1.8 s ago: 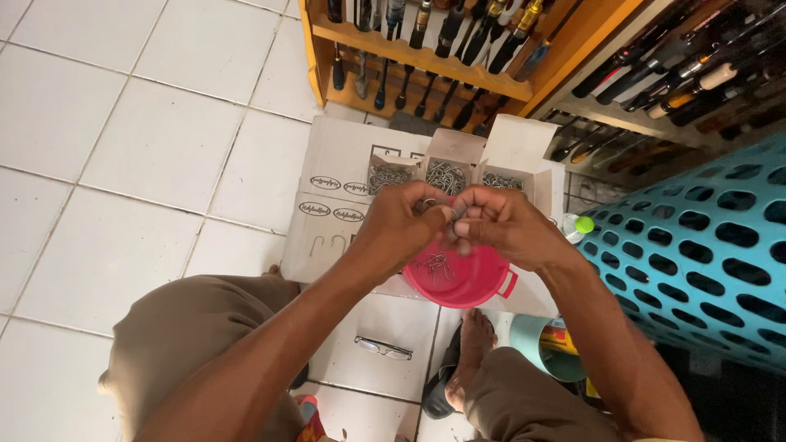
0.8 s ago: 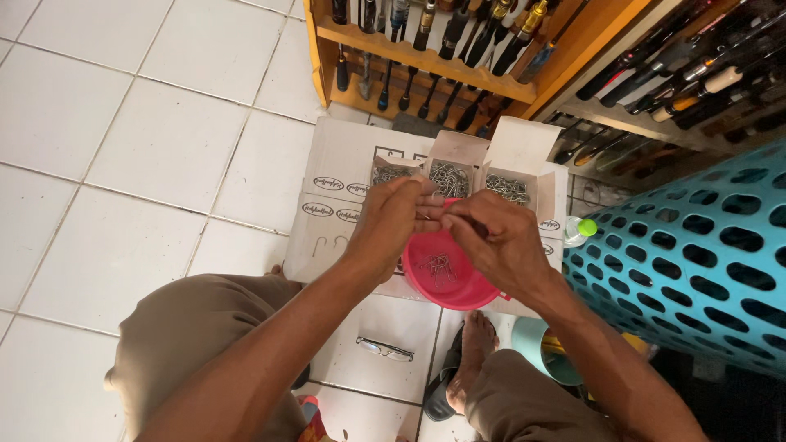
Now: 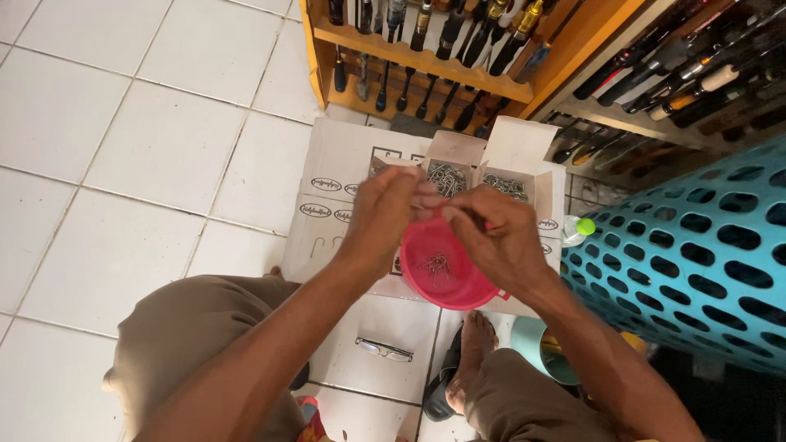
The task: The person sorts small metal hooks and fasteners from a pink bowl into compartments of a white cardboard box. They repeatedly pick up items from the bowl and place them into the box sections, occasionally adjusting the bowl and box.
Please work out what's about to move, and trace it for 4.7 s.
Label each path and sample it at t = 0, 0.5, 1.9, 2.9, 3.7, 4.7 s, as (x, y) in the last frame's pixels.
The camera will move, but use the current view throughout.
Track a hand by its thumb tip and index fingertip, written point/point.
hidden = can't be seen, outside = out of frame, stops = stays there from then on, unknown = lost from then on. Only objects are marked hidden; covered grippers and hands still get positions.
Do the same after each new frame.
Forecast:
silver fishing hook: (438, 211) (411, 199) hidden hidden hidden hidden
silver fishing hook: hidden hidden hidden (466, 241) (478, 257) (440, 272)
left hand: (416, 171)/(432, 176) (371, 133)/(385, 120) (412, 159)/(430, 155) (452, 223)/(455, 228) (463, 242)/(469, 246) (455, 199)/(471, 258)
right hand: (444, 213)/(439, 212) (420, 203)/(415, 203) (426, 262)/(422, 259) (479, 251)/(465, 245) (488, 260)/(484, 238) (460, 265)/(453, 254)

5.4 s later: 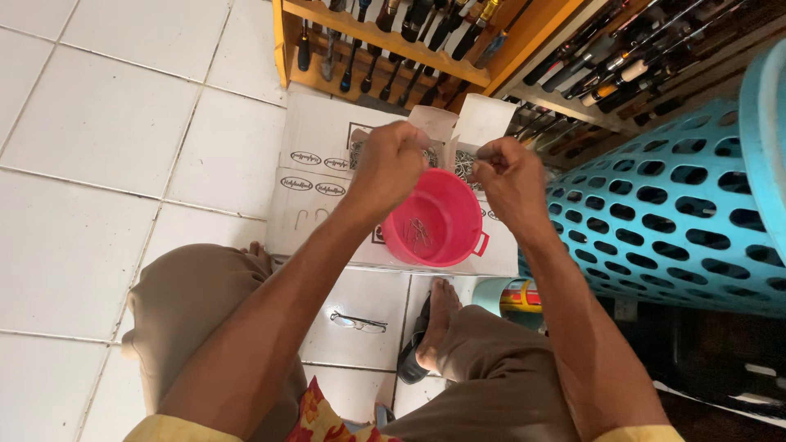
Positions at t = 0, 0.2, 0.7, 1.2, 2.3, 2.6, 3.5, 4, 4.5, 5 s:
silver fishing hook: hidden hidden hidden (415, 125) (420, 128) (421, 136) (436, 173) (431, 166) (430, 159) (430, 151)
silver fishing hook: hidden hidden hidden hidden hidden hidden (451, 195) (450, 189) (438, 186) (434, 187)
left hand: (414, 141)/(427, 144) (409, 135)/(428, 129) (407, 113)/(427, 102) (416, 130)/(433, 126) (421, 133)/(440, 127) (419, 137)/(436, 137) (442, 188)/(447, 183) (438, 179)/(443, 177) (441, 146)/(447, 180) (442, 149)/(447, 183)
right hand: (477, 168)/(479, 155) (461, 159)/(464, 148) (438, 173)/(435, 179) (430, 234)/(424, 221) (416, 223)/(421, 229) (425, 225)/(422, 225) (460, 185)/(455, 176) (456, 195)/(447, 174) (442, 193)/(435, 178) (438, 188)/(432, 177)

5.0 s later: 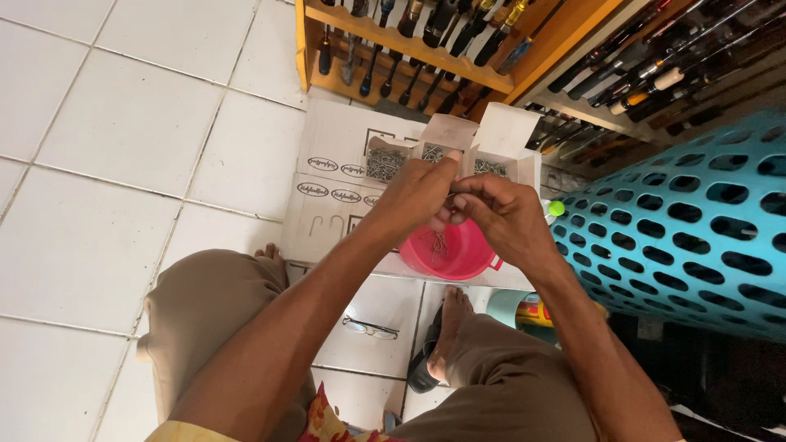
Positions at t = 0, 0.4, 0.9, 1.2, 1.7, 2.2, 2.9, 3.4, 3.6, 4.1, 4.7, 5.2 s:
silver fishing hook: (447, 164) (447, 157) (422, 125) (420, 122) (425, 124) (429, 128) (430, 130) (432, 132) (433, 134) (434, 150) hidden hidden
silver fishing hook: (451, 200) (464, 177) hidden hidden hidden hidden hidden hidden hidden hidden hidden hidden
left hand: (460, 162)/(464, 196) (436, 154)/(450, 145) (413, 125)/(432, 122) (410, 121)/(428, 116) (415, 124)/(434, 118) (418, 125)/(436, 122) (420, 129)/(440, 124) (422, 133)/(442, 128) (422, 135)/(442, 130) (430, 139)/(444, 143) (438, 128)/(451, 157) (446, 136)/(455, 170)
right hand: (455, 201)/(449, 190) (471, 180)/(467, 165) (441, 181)/(435, 174) (426, 162)/(429, 154) (426, 161)/(426, 159) (437, 243)/(437, 232) (433, 250)/(434, 232) (424, 237)/(427, 225) (423, 236)/(429, 230) (437, 228)/(431, 222) (464, 200)/(461, 194) (450, 180)/(445, 170)

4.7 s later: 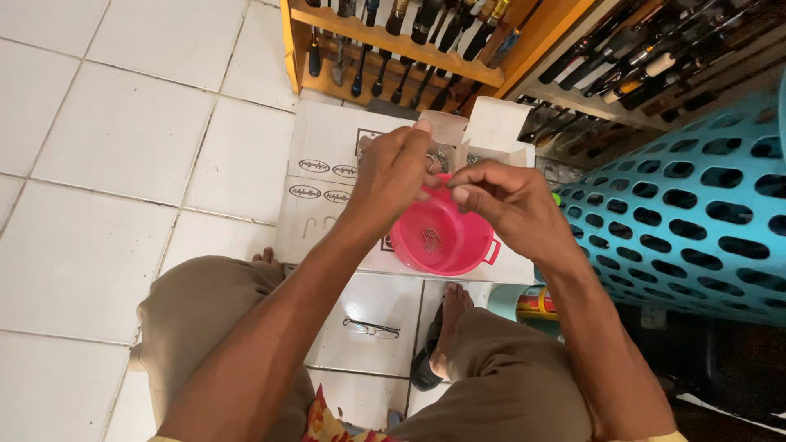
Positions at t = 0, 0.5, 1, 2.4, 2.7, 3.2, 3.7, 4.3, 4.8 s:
silver fishing hook: hidden hidden hidden (399, 112) (402, 114) (411, 124) hidden hidden hidden
silver fishing hook: (445, 185) (437, 173) (452, 149) hidden hidden hidden hidden hidden hidden
left hand: (424, 124)/(440, 153) (433, 132)/(445, 165) (400, 117)/(414, 117) (387, 103)/(403, 102) (388, 104)/(407, 102) (401, 115)/(419, 116) (435, 147)/(445, 155) (448, 178)/(453, 189) (447, 183)/(455, 192)
right hand: (454, 195)/(450, 189) (440, 176)/(435, 165) (457, 153)/(453, 148) (425, 243)/(423, 225) (425, 249)/(427, 221) (433, 241)/(432, 230) (452, 198)/(444, 181) (453, 204)/(447, 179) (457, 192)/(453, 175)

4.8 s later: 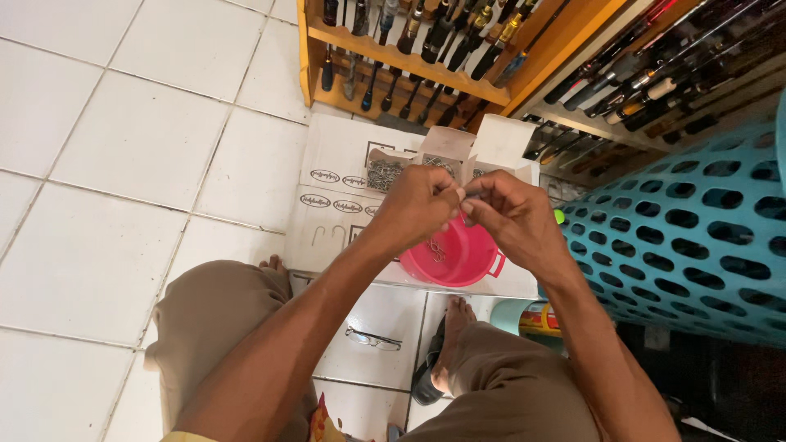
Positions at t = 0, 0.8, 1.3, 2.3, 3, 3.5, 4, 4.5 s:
silver fishing hook: hidden hidden hidden (398, 128) (404, 130) (420, 135) hidden hidden
left hand: (455, 196)/(463, 204) (455, 188)/(466, 189) (452, 189)/(460, 182) (386, 127)/(405, 116) (392, 130)/(414, 117) (406, 138)/(426, 124) (439, 151)/(457, 144) (458, 201)/(462, 208)
right hand: (465, 205)/(461, 188) (470, 189)/(470, 175) (473, 190)/(469, 177) (408, 179)/(413, 179) (434, 252)/(425, 238) (430, 244)/(438, 252) (454, 230)/(447, 231) (481, 217)/(475, 203)

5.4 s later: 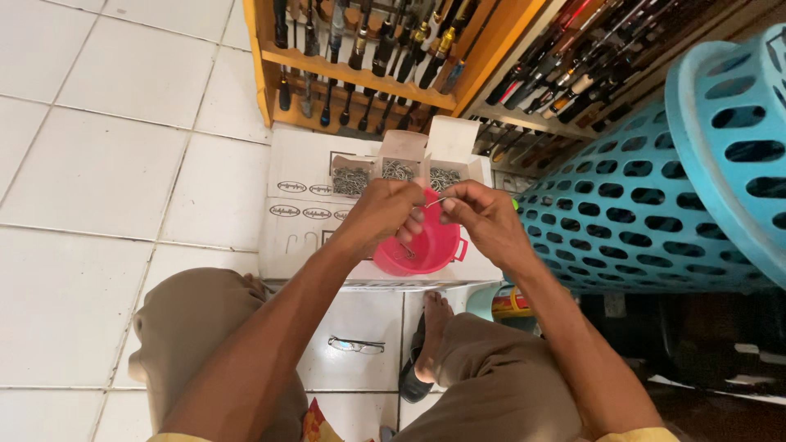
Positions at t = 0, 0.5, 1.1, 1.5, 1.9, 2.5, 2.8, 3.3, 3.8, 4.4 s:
pink plastic bowl: (416, 233) (416, 233) (416, 233) (416, 233) (416, 233) (416, 233) (416, 233) (416, 233) (415, 235) (388, 216)
small white box of hooks: (399, 169) (399, 169) (399, 169) (399, 169) (399, 169) (399, 169) (399, 169) (398, 168) (396, 170) (389, 150)
silver fishing hook: (436, 201) (413, 212) (401, 182) hidden hidden hidden hidden hidden hidden hidden
left hand: (424, 188)/(429, 204) (408, 172)/(415, 204) (344, 127)/(360, 129) (352, 123)/(368, 124) (342, 111)/(360, 110) (347, 102)/(365, 102) (349, 105)/(367, 104) (382, 170)/(373, 193) (382, 230)/(365, 233) (349, 207)/(334, 211)
right hand: (444, 201)/(438, 197) (416, 218)/(411, 217) (403, 184)/(402, 176) (374, 175)/(370, 169) (369, 168)/(368, 135) (347, 165)/(345, 149) (354, 155)/(350, 139) (411, 153)/(399, 126) (405, 152)/(409, 156) (391, 144)/(397, 159)

